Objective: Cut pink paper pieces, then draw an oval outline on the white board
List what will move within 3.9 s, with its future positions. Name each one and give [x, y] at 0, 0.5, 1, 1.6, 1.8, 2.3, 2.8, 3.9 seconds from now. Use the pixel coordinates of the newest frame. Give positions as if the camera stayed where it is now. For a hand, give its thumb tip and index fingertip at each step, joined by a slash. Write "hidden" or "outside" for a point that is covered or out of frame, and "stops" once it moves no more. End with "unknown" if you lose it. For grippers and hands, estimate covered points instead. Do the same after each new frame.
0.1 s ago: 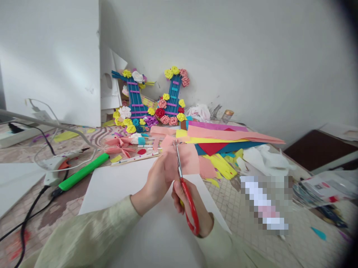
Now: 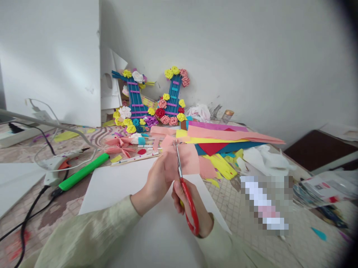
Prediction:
red and yellow scissors: [183, 184] [182, 183] [183, 183] [183, 183] [183, 183] [182, 182] [182, 182] [224, 160]
folded pink paper piece: [171, 158] [171, 158] [171, 158] [171, 158] [171, 158] [169, 160] [153, 151] [174, 172]
pink paper offcut: hidden hidden hidden hidden hidden [188, 160] [198, 161] [212, 163]
left hand: [167, 153]/[175, 150] [168, 152]/[177, 147] [168, 152]/[178, 147] [166, 152]/[177, 149] [166, 152]/[176, 150] [165, 148]/[173, 140] [151, 140]/[160, 133] [176, 160]/[185, 159]
right hand: [173, 180]/[169, 193] [175, 181]/[175, 198] [174, 181]/[177, 196] [174, 181]/[179, 196] [175, 180]/[178, 196] [172, 169]/[167, 173] [179, 182]/[175, 174] [216, 159]/[220, 162]

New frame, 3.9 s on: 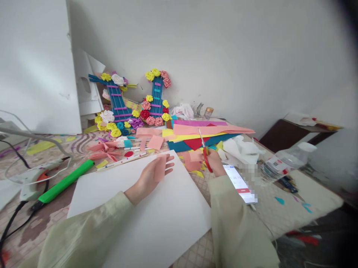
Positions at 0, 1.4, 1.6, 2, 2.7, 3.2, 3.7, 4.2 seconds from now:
red and yellow scissors: [205, 153] [194, 160] [195, 159] [189, 161] [193, 159] [195, 158] [186, 164] [169, 173]
folded pink paper piece: [160, 168] [172, 167] [171, 164] [173, 169] [130, 138] hidden hidden hidden
pink paper offcut: [196, 156] [177, 165] [175, 163] [177, 168] hidden hidden hidden hidden
left hand: [161, 157]/[169, 155] [169, 167]/[169, 171] [168, 165]/[167, 169] [168, 169]/[168, 174] [136, 140]/[135, 140] [124, 132]/[121, 129] [159, 150]/[161, 145] [183, 202]/[173, 161]
right hand: [199, 152]/[203, 155] [183, 161]/[189, 162] [184, 159]/[191, 162] [179, 165]/[185, 163] unknown

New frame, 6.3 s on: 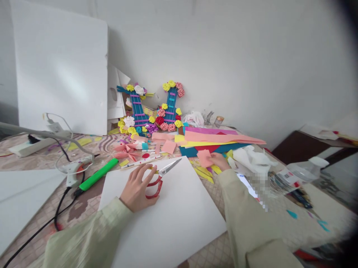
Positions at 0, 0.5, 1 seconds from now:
red and yellow scissors: [159, 176] [165, 176] [171, 177]
left hand: [155, 192]/[156, 168] [167, 200]/[162, 167] [169, 197]/[162, 167]
right hand: [209, 153]/[208, 152] [179, 181]/[176, 170] [167, 180]/[173, 164]

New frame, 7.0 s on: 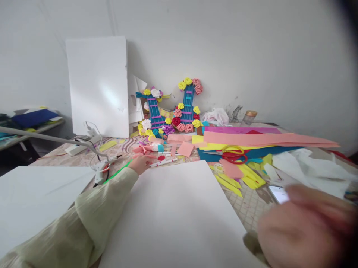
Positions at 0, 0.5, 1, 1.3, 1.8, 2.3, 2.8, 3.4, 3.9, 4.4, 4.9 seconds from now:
white marker with purple and blue bands: [158, 165] [157, 165] [198, 190] [194, 191] [185, 179] [161, 162] [162, 163] [164, 165] stops
white marker with green and orange bands: hidden hidden hidden hidden hidden hidden [169, 148] [204, 180] [208, 217] [275, 206] [261, 214]
white marker cap: hidden hidden hidden hidden hidden hidden hidden [187, 191] [175, 230] [155, 154] hidden
left hand: [153, 164]/[152, 163] [156, 166]/[161, 161] [185, 195]/[187, 190] [182, 198]/[178, 196] [170, 182]/[173, 179] [154, 165]/[157, 161] [172, 155]/[171, 151] [187, 190]/[187, 188] [176, 224]/[159, 247] [164, 160]/[162, 156] [150, 175]/[151, 170]

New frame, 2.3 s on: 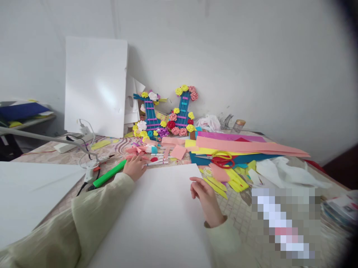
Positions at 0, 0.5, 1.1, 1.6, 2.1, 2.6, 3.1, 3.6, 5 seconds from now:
white foam board: [162, 216] [162, 216] [162, 216] [162, 216] [162, 216] [162, 216] [163, 226] [163, 226] [181, 202]
white marker with green and orange bands: hidden [162, 150] [192, 181] [192, 214] [250, 204] [240, 213] [245, 222] [219, 204] outside
white marker cap: hidden hidden [176, 192] [161, 226] [148, 156] hidden hidden hidden hidden
left hand: [147, 166]/[149, 163] [164, 157]/[164, 153] [176, 191]/[176, 188] [162, 220]/[145, 242] [156, 162]/[155, 157] [142, 175]/[143, 171] [118, 222]/[124, 204] [117, 259]/[130, 226] outside
right hand: [192, 181]/[190, 180] [189, 183]/[187, 183] [187, 185]/[181, 184] [193, 200]/[188, 211] [241, 192]/[230, 200] [233, 202]/[226, 202] [237, 211]/[230, 213] [208, 197]/[204, 194] [232, 267]/outside

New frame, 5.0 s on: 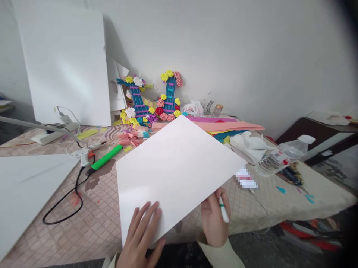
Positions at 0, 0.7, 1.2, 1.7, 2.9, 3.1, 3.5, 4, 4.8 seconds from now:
white foam board: [175, 168] [169, 168] [170, 197] [171, 193] [167, 184] stops
white marker with green and orange bands: [222, 206] [219, 150] [208, 170] [206, 164] [171, 152] stops
left hand: [158, 235]/[161, 211] [133, 162]/[135, 154] [126, 191]/[126, 181] [137, 187]/[138, 178] [185, 203]/[191, 194] stops
right hand: [210, 192]/[211, 199] [209, 144]/[212, 148] [202, 170]/[206, 170] [201, 165]/[204, 164] [166, 152]/[167, 153] [167, 151]/[167, 151] [168, 150]/[168, 152] [168, 151]/[168, 153] [169, 153]/[168, 156]

